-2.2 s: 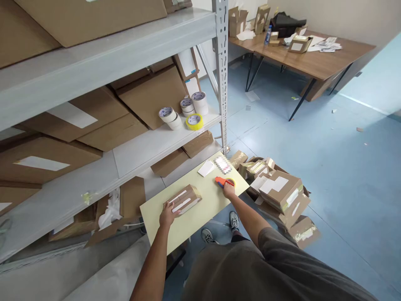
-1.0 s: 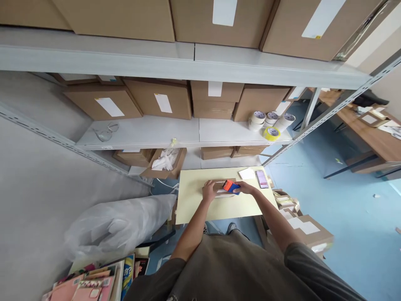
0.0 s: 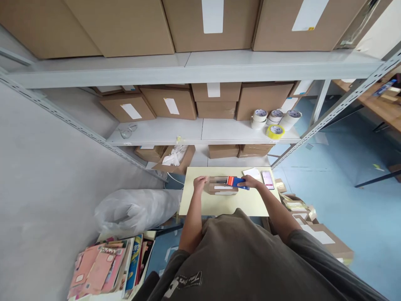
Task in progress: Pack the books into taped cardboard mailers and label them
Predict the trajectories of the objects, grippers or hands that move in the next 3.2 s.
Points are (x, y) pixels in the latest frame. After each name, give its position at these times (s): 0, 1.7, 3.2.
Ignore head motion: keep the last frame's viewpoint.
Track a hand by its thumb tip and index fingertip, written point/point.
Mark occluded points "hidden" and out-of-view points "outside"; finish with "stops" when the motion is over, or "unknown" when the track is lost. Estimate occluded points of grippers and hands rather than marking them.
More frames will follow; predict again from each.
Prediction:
orange and blue tape dispenser: (237, 182) (229, 183) (240, 181)
right hand: (236, 185)/(242, 184) (227, 186)/(233, 184) (240, 183)/(247, 186)

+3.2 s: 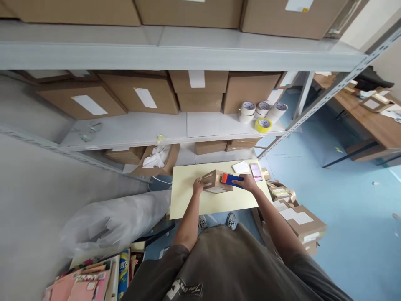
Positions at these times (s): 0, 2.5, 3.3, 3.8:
small brown cardboard mailer: (216, 181) (226, 186) (218, 184) (205, 187)
orange and blue tape dispenser: (232, 179) (235, 186) (240, 181) (209, 181)
left hand: (203, 178)/(202, 178) (216, 180)/(214, 178) (205, 180)/(202, 180) (198, 177)/(197, 175)
right hand: (232, 182)/(239, 183) (235, 187)/(240, 186) (241, 183)/(248, 183) (208, 183)/(214, 181)

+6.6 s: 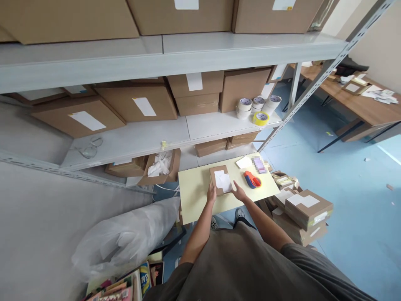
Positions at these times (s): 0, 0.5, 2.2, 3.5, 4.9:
white adhesive label: (244, 162) (244, 162) (257, 154) (227, 163) (242, 164)
right hand: (232, 191)/(233, 180) (248, 168)/(248, 161) (269, 151)/(268, 155) (242, 171)/(240, 173) (246, 168)/(245, 170)

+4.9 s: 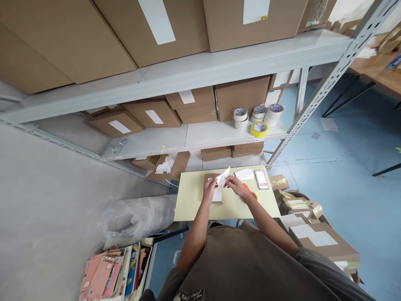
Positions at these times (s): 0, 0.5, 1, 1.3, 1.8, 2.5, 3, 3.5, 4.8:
white adhesive label: (222, 177) (224, 180) (201, 172) (185, 177) (143, 193) (172, 191) (203, 189) (209, 190) (211, 191)
label backing paper: hidden hidden (234, 175) (199, 179) (159, 169) hidden hidden hidden hidden
left hand: (217, 178)/(220, 180) (225, 181)/(225, 184) (194, 174)/(197, 175) (179, 178)/(183, 179) (139, 195)/(144, 195) (176, 190)/(175, 190) (199, 193)/(197, 189) (204, 195)/(202, 193) (209, 194)/(209, 189)
right hand: (225, 182)/(225, 184) (225, 181)/(227, 184) (227, 177)/(231, 178) (199, 180)/(204, 178) (159, 169)/(164, 168) (174, 186)/(177, 189) (204, 193)/(207, 196) (212, 196)/(215, 192) (213, 212)/(213, 201)

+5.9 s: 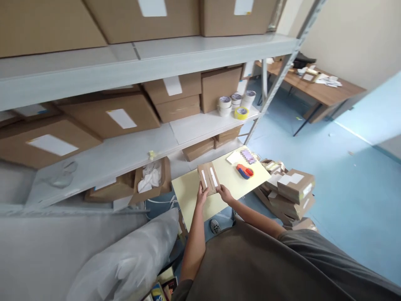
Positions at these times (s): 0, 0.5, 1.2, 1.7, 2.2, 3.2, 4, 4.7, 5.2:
small brown cardboard mailer: (209, 178) (244, 168) (349, 208) (311, 203) stops
orange and blue tape dispenser: (244, 171) (244, 171) (244, 171) (244, 171) (244, 171) (244, 171) (245, 172) (250, 153) (245, 154)
left hand: (209, 186)/(204, 179) (245, 175)/(240, 166) (371, 216)/(359, 202) (369, 212)/(354, 200) (338, 190)/(330, 183) (238, 166)/(234, 160) (242, 175)/(239, 173) (237, 147)/(236, 147) (248, 158)/(246, 158)
right hand: (217, 188)/(217, 187) (253, 181)/(253, 179) (381, 227)/(377, 223) outside (374, 204)/(371, 198) (254, 161)/(253, 155) (243, 176)/(243, 175) (255, 158)/(258, 155) (247, 161)/(249, 158)

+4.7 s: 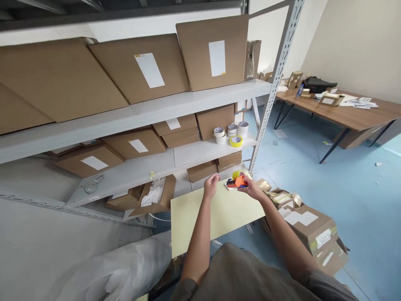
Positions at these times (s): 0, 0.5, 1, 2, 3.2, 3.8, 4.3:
orange and blue tape dispenser: (237, 181) (223, 182) (216, 190) (212, 154) (211, 150) (211, 150) hidden
left hand: (218, 175)/(220, 175) (215, 188)/(216, 187) (201, 187)/(204, 187) (194, 177)/(182, 170) (179, 222)/(175, 217) outside outside
right hand: (238, 188)/(242, 185) (221, 191)/(226, 187) (215, 198)/(215, 190) (214, 158)/(211, 153) (200, 195)/(196, 190) (141, 278)/(134, 270) outside

